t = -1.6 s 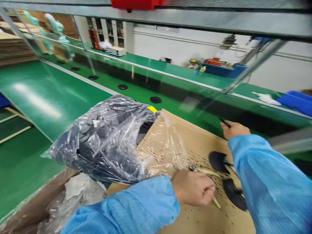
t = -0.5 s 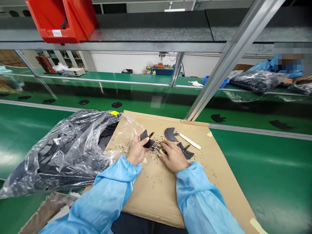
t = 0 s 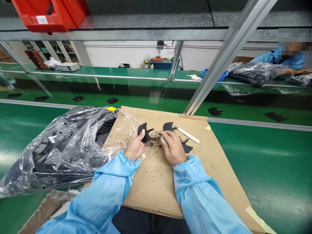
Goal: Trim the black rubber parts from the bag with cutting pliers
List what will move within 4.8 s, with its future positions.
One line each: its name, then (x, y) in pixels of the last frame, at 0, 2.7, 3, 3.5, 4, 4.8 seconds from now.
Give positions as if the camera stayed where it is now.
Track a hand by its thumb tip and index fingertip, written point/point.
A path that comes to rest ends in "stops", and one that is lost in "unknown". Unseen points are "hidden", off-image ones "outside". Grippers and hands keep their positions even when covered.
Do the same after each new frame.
cutting pliers with cream handles: (160, 137) (155, 145) (156, 143) (153, 143) (153, 145) (157, 142)
curved black rubber part with stem: (144, 132) (148, 137) (147, 136) (144, 137) (145, 138) (145, 134)
right hand: (163, 140)/(160, 132) (149, 149)/(148, 137) (154, 145)/(153, 136) (153, 146)/(153, 137) (152, 148)/(152, 139) (156, 145)/(156, 137)

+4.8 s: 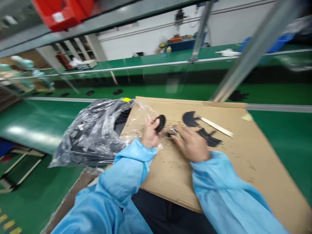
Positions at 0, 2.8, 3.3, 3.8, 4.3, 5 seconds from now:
curved black rubber part with stem: (160, 123) (176, 126) (171, 131) (171, 129) (172, 130) (165, 126)
left hand: (161, 120)/(158, 116) (170, 125)/(171, 122) (172, 127)/(169, 123) (172, 127)/(171, 121) (171, 127)/(170, 123) (168, 122)/(166, 123)
right hand: (173, 134)/(173, 126) (175, 126)/(176, 122) (174, 127)/(172, 123) (174, 125)/(173, 121) (173, 127)/(175, 135) (173, 129)/(168, 124)

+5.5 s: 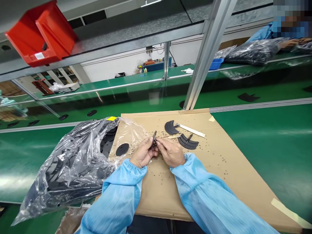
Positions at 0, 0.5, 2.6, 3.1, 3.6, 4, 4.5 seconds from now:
cutting pliers with cream handles: (171, 137) (171, 137) (171, 137) (158, 143) (162, 138) (161, 140) (159, 140)
curved black rubber part with stem: (155, 138) (155, 138) (129, 110) stops
curved black rubber part with stem: (182, 104) (182, 104) hidden (144, 135) (143, 134) (146, 137) (146, 138)
left hand: (151, 138)/(154, 140) (150, 135)/(146, 132) (151, 140)/(150, 135) (146, 134)/(146, 132) (144, 131)/(142, 130) (147, 133)/(147, 134) (147, 135)/(148, 135)
right hand: (157, 142)/(152, 140) (158, 141)/(157, 138) (167, 104)/(168, 104) (156, 145)/(152, 141) (164, 140)/(161, 134) (161, 142)/(160, 133) (161, 142)/(159, 136)

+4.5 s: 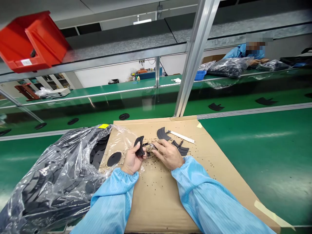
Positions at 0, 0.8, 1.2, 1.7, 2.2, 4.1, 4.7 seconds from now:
cutting pliers with cream handles: (152, 148) (153, 148) (147, 155) (147, 155) (147, 156) hidden hidden
curved black rubber part with stem: (139, 146) (142, 144) (140, 150) (141, 151) (141, 153) (135, 143) (138, 143)
black rubber disc: (114, 159) (114, 159) (114, 159) (114, 159) (114, 159) (128, 144) (148, 146)
right hand: (154, 150)/(152, 144) (153, 151)/(151, 144) (148, 159)/(145, 151) (148, 159)/(144, 151) (149, 160)/(146, 155) (132, 148)/(123, 143) (157, 147)/(147, 142)

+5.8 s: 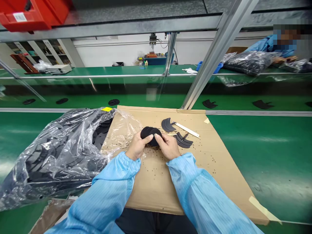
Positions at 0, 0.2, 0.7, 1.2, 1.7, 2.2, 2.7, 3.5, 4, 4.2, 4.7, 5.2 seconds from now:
cutting pliers with cream handles: hidden hidden hidden hidden hidden hidden (162, 141) (162, 141) (162, 141) (162, 141) (157, 137) (160, 130)
curved black rubber part with stem: (150, 135) (150, 135) (151, 136) (149, 134) (152, 134) (155, 132) (145, 101) stops
curved black rubber part with stem: (167, 125) (167, 125) (167, 125) (167, 125) (167, 125) (167, 125) (167, 125) (167, 125) (167, 125) (168, 124) (143, 131) (137, 130)
left hand: (154, 135)/(152, 130) (154, 136)/(153, 130) (155, 136)/(153, 131) (151, 132)/(149, 131) (152, 133)/(153, 134) (152, 131)/(147, 126) (149, 132)/(145, 127) (153, 134)/(152, 135) (153, 134)/(152, 135) (154, 134)/(152, 135) (146, 128)/(143, 126) (139, 128)/(136, 124)
right hand: (155, 135)/(159, 143) (156, 135)/(161, 144) (156, 134)/(161, 145) (156, 137)/(152, 133) (157, 137)/(152, 136) (157, 134)/(158, 130) (142, 109)/(142, 104) (156, 135)/(153, 135) (168, 131)/(168, 126) (167, 130)/(166, 128) (152, 139)/(151, 132) (160, 133)/(158, 126)

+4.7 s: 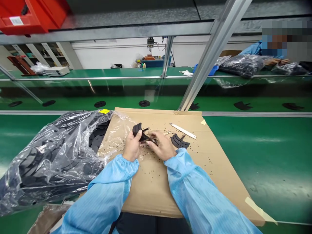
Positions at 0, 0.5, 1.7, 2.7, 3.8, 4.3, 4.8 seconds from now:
cutting pliers with cream handles: (154, 138) (157, 131) (154, 132) (146, 142) (139, 141) (139, 141) hidden
curved black rubber part with stem: (140, 133) (134, 132) (136, 127) (138, 136) hidden hidden (136, 132)
left hand: (143, 129)/(140, 127) (136, 129)/(134, 126) (137, 126)/(134, 128) (138, 130)/(140, 127) unknown
right hand: (149, 141)/(148, 133) (158, 135)/(156, 127) (154, 135)/(154, 129) (147, 144)/(145, 137) (107, 143)/(102, 142) (101, 130)/(102, 132) (148, 136)/(151, 129)

